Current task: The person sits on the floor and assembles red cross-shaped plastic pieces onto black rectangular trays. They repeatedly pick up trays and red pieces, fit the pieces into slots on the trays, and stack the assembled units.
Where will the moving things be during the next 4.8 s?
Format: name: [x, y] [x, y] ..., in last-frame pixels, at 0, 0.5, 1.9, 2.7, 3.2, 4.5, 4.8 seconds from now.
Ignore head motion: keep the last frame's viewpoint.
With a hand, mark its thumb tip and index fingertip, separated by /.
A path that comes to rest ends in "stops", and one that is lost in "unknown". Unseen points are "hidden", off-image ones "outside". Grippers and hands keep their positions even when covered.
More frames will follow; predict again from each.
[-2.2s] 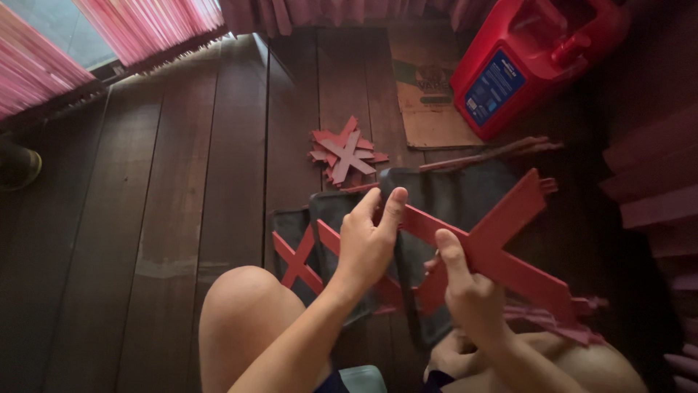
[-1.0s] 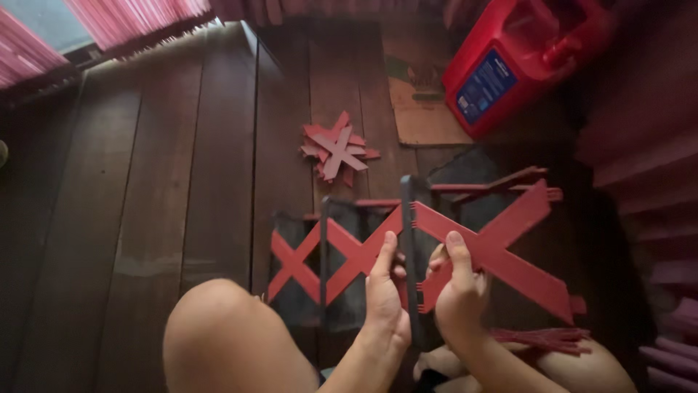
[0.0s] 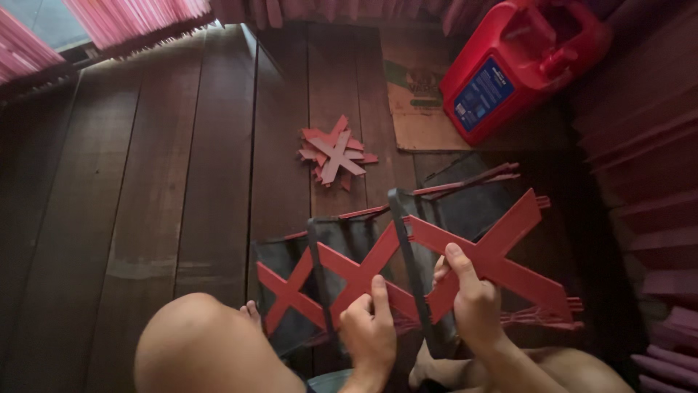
tiered rack of black trays and red crosses: [365, 273] [350, 291] [346, 297] [355, 296] [352, 295] [372, 290] [371, 284]
red cross-shaped plastic piece: [485, 258] [471, 291] [467, 308] [469, 280] [472, 272] [561, 303] [563, 293]
left hand: [377, 276]/[384, 314] [380, 219]/[386, 242] [399, 237]/[397, 244] [379, 226]/[377, 247] [375, 228]/[378, 248] [416, 288]/[408, 272] [395, 281]/[388, 255]
right hand: [455, 245]/[443, 268] [428, 294]/[425, 277] [423, 305]/[419, 293] [448, 267]/[434, 268] [437, 261]/[425, 268] [459, 273]/[459, 260] [465, 286]/[465, 260]

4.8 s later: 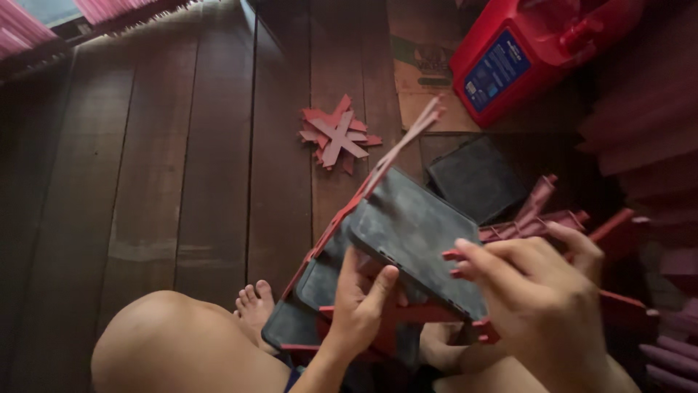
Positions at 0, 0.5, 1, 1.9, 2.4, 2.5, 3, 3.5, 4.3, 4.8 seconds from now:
tiered rack of black trays and red crosses: [365, 267] [369, 279] [373, 277] [372, 278] [375, 278] [376, 277] [366, 278] [355, 281] [362, 272] [364, 273]
red cross-shaped plastic piece: [567, 282] [525, 275] [528, 271] [528, 271] [528, 271] [528, 270] [510, 272] [484, 279] [444, 242] [432, 233]
left hand: [391, 265]/[384, 238] [409, 280]/[410, 262] [415, 284]/[415, 268] [416, 282]/[416, 266] [417, 283]/[417, 265] [418, 284]/[418, 266] [405, 272]/[404, 259] [385, 242]/[390, 251] [351, 228]/[365, 242] [357, 224]/[363, 232]
right hand: [464, 272]/[465, 245] [429, 273]/[424, 255] [439, 276]/[426, 258] [432, 278]/[427, 261] [433, 276]/[428, 262] [436, 276]/[427, 262] [423, 270]/[410, 254] [430, 297]/[427, 267] [407, 305]/[443, 253] [427, 326]/[459, 249]

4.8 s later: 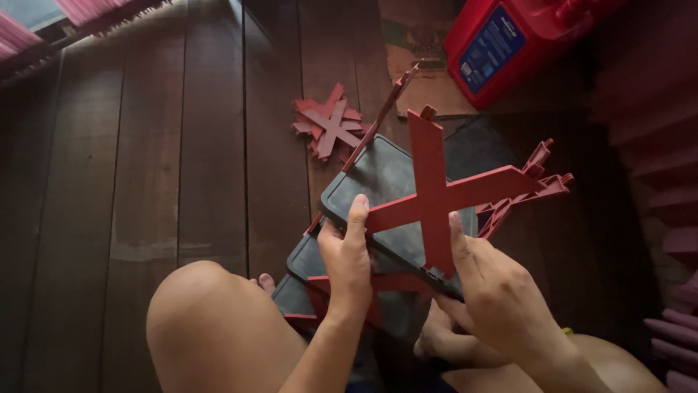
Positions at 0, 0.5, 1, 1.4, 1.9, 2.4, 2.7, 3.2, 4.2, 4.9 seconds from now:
tiered rack of black trays and red crosses: [369, 246] [369, 242] [380, 259] [384, 251] [398, 238] [396, 232] [391, 235] [388, 236] [384, 246] [404, 263]
red cross-shaped plastic piece: [433, 202] [425, 196] [470, 255] [474, 250] [523, 218] [510, 233] [507, 235] [501, 239] [509, 209] [566, 245]
left hand: [359, 199]/[366, 208] [349, 200]/[356, 196] [385, 210]/[389, 228] [391, 207]/[396, 222] [403, 254]/[417, 274] [418, 221]/[441, 231] [416, 224]/[434, 233] [414, 226]/[430, 233] [431, 231]/[423, 207] [468, 271]/[471, 255]
right hand: [433, 293]/[460, 213] [436, 294]/[440, 233] [429, 245]/[418, 230] [433, 243]/[422, 228] [492, 197]/[473, 193] [470, 219]/[472, 198] [467, 221]/[471, 199] [461, 228]/[463, 201] [491, 239]/[500, 203] [493, 266]/[471, 248]

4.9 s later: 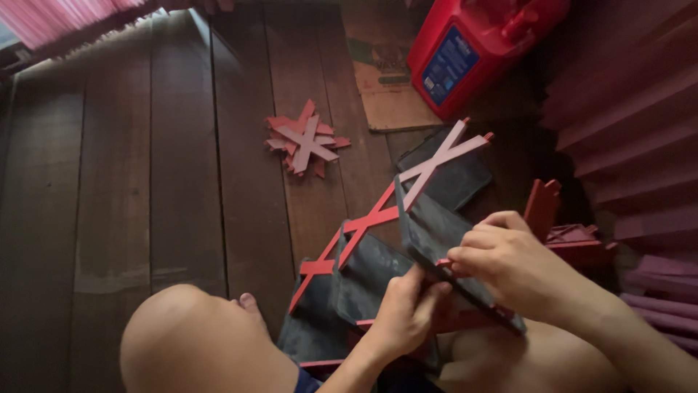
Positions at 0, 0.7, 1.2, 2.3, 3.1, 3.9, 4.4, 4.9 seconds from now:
tiered rack of black trays and red crosses: [382, 278] [372, 258] [357, 245] [371, 274] [408, 250] [419, 202] [415, 204] [411, 180]
red cross-shaped plastic piece: [531, 251] [556, 278] [562, 256] [566, 296] [469, 238] [365, 207] [368, 235] [409, 239]
left hand: [444, 282]/[446, 265] [460, 292]/[458, 287] [446, 293]/[451, 275] [446, 315]/[450, 300] [341, 233]/[362, 257] [304, 164]/[318, 190] [310, 187]/[314, 188] [313, 221]/[315, 232]
right hand: [467, 276]/[445, 259] [444, 218]/[447, 146] [462, 287]/[457, 256] [471, 311]/[458, 302] [605, 301]/[629, 287] [590, 209]/[533, 240] [534, 170]/[527, 200] [580, 110]/[587, 98]

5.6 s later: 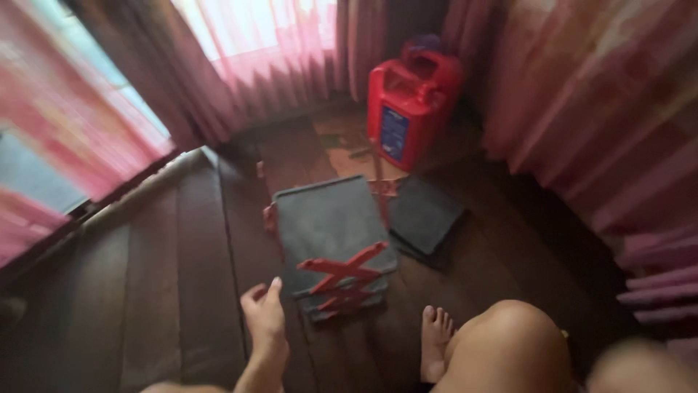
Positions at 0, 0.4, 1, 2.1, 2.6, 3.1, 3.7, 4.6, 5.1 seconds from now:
tiered rack of black trays and red crosses: [333, 240] [333, 240] [361, 214] [311, 298] stops
black rectangular tray: [425, 214] [425, 214] [425, 214] [440, 174] [389, 183] [278, 285] [278, 281] [396, 201] [342, 240]
left hand: [275, 279]/[263, 284] [278, 259]/[274, 247] [301, 254]/[293, 246] [210, 292]/[192, 280] [213, 252]/[237, 248] [254, 315]/[262, 290] [251, 317]/[260, 296] [173, 287]/[201, 272] [210, 287]/[223, 276]
right hand: [539, 275]/[525, 255] [509, 244]/[497, 234] [475, 228]/[481, 225] [473, 231]/[477, 221] [508, 250]/[498, 243] [447, 283]/[433, 263] [422, 276]/[406, 265] [519, 237]/[497, 224] [504, 234]/[478, 201]

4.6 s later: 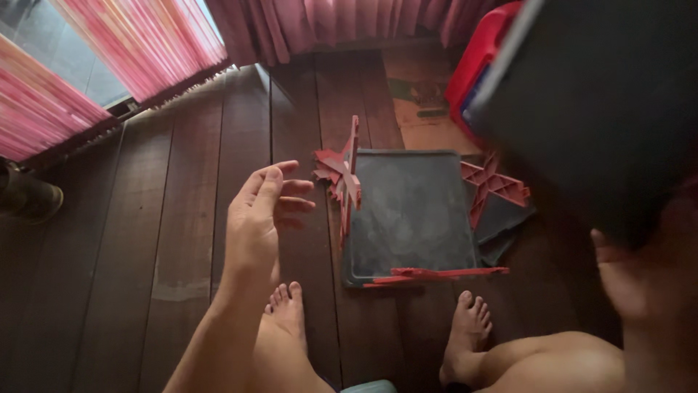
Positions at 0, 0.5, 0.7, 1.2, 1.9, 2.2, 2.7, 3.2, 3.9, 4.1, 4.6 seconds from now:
black rectangular tray: [600, 115] [617, 116] [605, 114] [500, 108] [441, 176] [453, 158] [440, 179] [437, 182] [435, 173] [436, 174] [438, 180]
left hand: [271, 172]/[296, 167] [305, 184]/[315, 177] [313, 187]/[322, 181] [437, 249]/[348, 168] [287, 53]/[286, 31] [344, 209]/[340, 188] [367, 245]/[338, 199] [396, 266]/[406, 250] [391, 252]/[402, 242] [391, 254]/[397, 239] [390, 264]/[398, 253]
right hand: [680, 209]/[650, 189] outside/[683, 144] outside/[680, 157] [516, 258]/[531, 231] [579, 220]/[558, 198] [530, 240]/[531, 243] [505, 247]/[485, 234] [489, 258]/[471, 253] [472, 286]/[476, 262] [484, 292]/[487, 267] [515, 268]/[491, 253]

